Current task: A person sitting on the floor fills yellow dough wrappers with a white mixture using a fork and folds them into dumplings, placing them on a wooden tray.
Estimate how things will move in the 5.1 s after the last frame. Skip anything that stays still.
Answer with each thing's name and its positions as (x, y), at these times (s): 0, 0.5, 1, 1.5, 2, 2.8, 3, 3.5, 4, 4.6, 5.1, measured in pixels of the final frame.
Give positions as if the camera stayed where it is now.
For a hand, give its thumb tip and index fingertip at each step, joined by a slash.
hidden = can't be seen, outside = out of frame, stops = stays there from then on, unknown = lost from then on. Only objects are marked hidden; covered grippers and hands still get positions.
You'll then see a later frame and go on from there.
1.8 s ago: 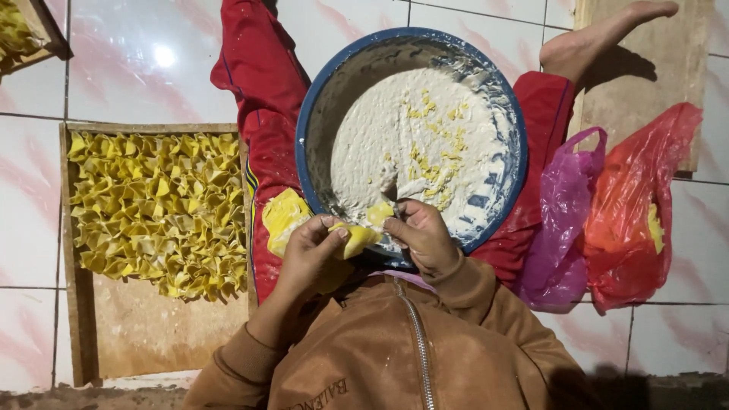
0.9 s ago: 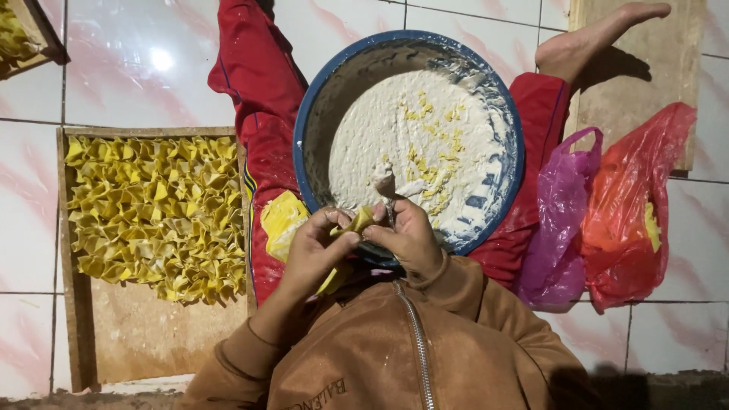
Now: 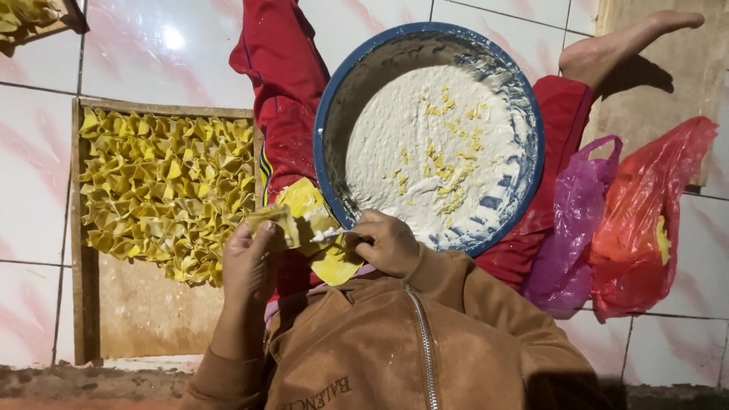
metal fork: (339, 232) (387, 215) (393, 206) (394, 206) (391, 208) (410, 217) (419, 220) (403, 226) (396, 224) (403, 216) (410, 219)
yellow dough wrapper: (275, 225) (357, 224) (362, 223) (357, 200) (361, 197) (351, 197) (359, 201) (385, 212) (380, 219) (373, 227) (377, 220)
left hand: (271, 221)/(268, 224) (342, 210)/(344, 224) (380, 230)/(381, 217) (357, 198)/(355, 186) (343, 196)/(352, 201) (333, 190)/(346, 190) (343, 192)/(356, 191) (368, 203)/(383, 222) (361, 193)/(375, 183) (377, 216)/(378, 200) (390, 219)/(383, 204)
right hand: (357, 243)/(352, 240) (367, 232)/(372, 231) (377, 218)/(385, 213) (400, 218)/(391, 211) (406, 212)/(395, 198) (429, 227)/(418, 215) (425, 222)/(422, 209) (406, 214)/(403, 214) (397, 216)/(394, 212) stops

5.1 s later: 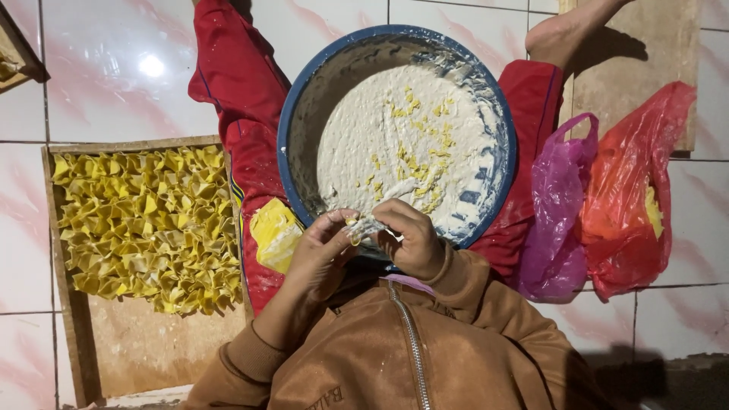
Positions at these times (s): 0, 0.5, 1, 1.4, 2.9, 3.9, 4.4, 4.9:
metal fork: (379, 227) (372, 235) (391, 212) (389, 214) (402, 221) (404, 221) (374, 207) (394, 213)
yellow dough wrapper: (354, 229) (357, 233) (360, 238) (360, 233) (376, 167) stops
yellow dough wrapper: hidden hidden hidden hidden (278, 228) (288, 227) (345, 204) (334, 199)
left hand: (359, 229)/(353, 214) (356, 253)/(357, 231) (358, 240)/(360, 223) (359, 233)/(360, 221) (303, 261)/(308, 253) (279, 229)/(275, 232) (321, 193)/(327, 188) (311, 193)/(325, 184)
right hand: (368, 225)/(368, 219) (356, 237)/(355, 224) (388, 223)/(393, 237) (375, 232)/(381, 231) (418, 227)/(408, 227) (412, 220)/(406, 218) (388, 216)/(376, 206) (393, 220)/(391, 207)

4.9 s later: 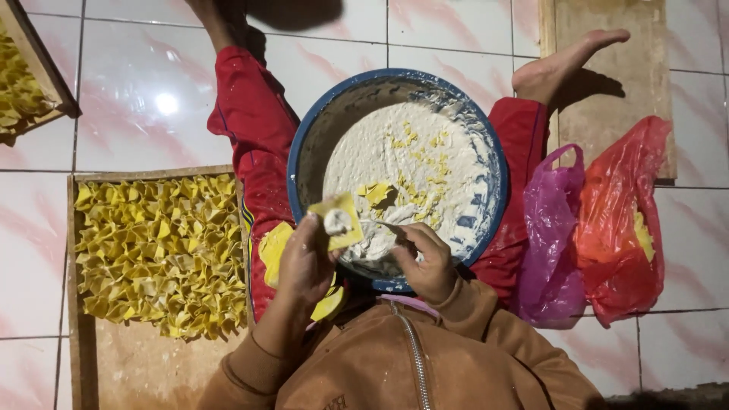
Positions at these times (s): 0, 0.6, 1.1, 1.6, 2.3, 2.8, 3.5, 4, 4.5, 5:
metal fork: (393, 233) (369, 243) (375, 240) (403, 227) (378, 236) (380, 233) (388, 224) (393, 224) (392, 236) (403, 235)
yellow dough wrapper: (337, 222) (346, 232) (353, 239) (365, 245) (368, 242) (357, 245) (351, 252) (226, 290) (218, 330) (223, 321)
left hand: (315, 215)/(329, 207) (346, 223)/(366, 216) (357, 245)/(360, 224) (355, 241)/(358, 231) (369, 255)/(370, 238) (357, 246)/(352, 236) (359, 257)/(352, 229) (231, 285)/(228, 280) (240, 342)/(236, 341) (245, 331)/(240, 329)
right hand: (392, 241)/(390, 228) (369, 234)/(365, 228) (371, 239)/(370, 233) (390, 233)/(384, 225) (373, 240)/(374, 233) (374, 243)/(371, 234) (371, 236)/(370, 230) (378, 240)/(377, 232) (379, 248)/(377, 241) (388, 248)/(389, 242)

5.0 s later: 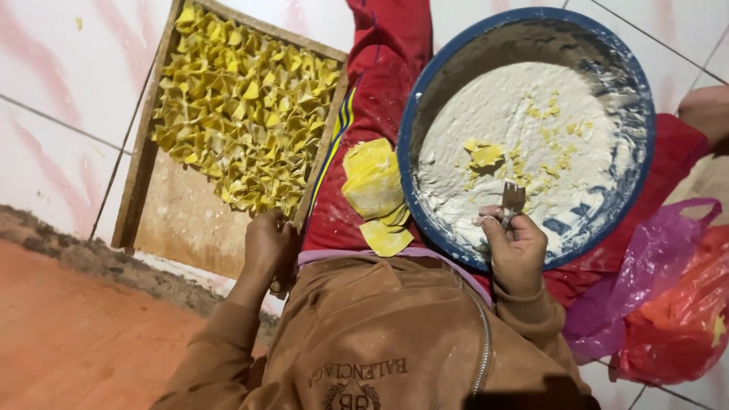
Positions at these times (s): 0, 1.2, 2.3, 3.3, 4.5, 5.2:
metal fork: (510, 211) (470, 225) (483, 218) (473, 214) (480, 197) (472, 196)
yellow dough wrapper: (372, 175) (364, 178) (454, 186) hidden (456, 200) (445, 205)
left hand: (292, 227)/(287, 222) (342, 185)/(346, 173) (444, 161)/(461, 177) (443, 197)/(449, 187) (455, 208)/(462, 195) (445, 206)/(443, 187)
right hand: (486, 217)/(489, 210) (478, 229)/(472, 222) (471, 209)/(475, 199) (474, 203)/(469, 202) (466, 192)/(469, 196) (460, 199)/(465, 190)

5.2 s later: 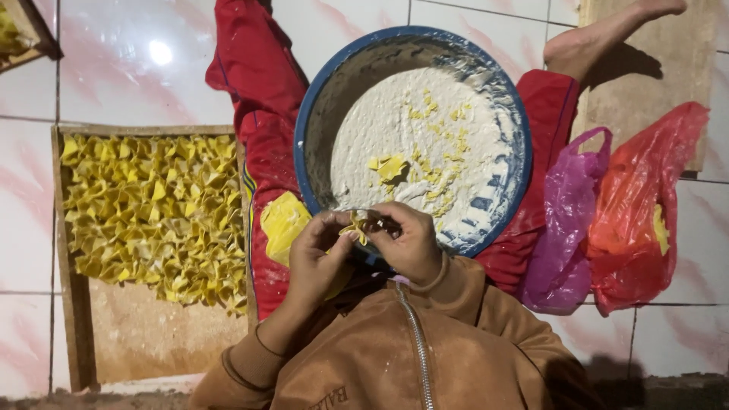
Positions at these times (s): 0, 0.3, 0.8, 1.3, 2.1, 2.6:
metal fork: (374, 216) (371, 221) (388, 213) (397, 209) (397, 212) (394, 215)
yellow dough wrapper: (355, 232) (314, 253) (208, 307) (196, 296) (205, 294) (205, 294)
left hand: (355, 234)/(347, 218) (318, 256)/(317, 250) (222, 317)/(220, 319) (222, 320)/(212, 306) (223, 331)/(212, 327) (211, 325)/(199, 317)
right hand: (365, 223)/(364, 214) (366, 231)/(364, 217) (378, 226)/(378, 218) (389, 223)/(392, 215) (389, 223)/(390, 218) (388, 228)/(388, 221)

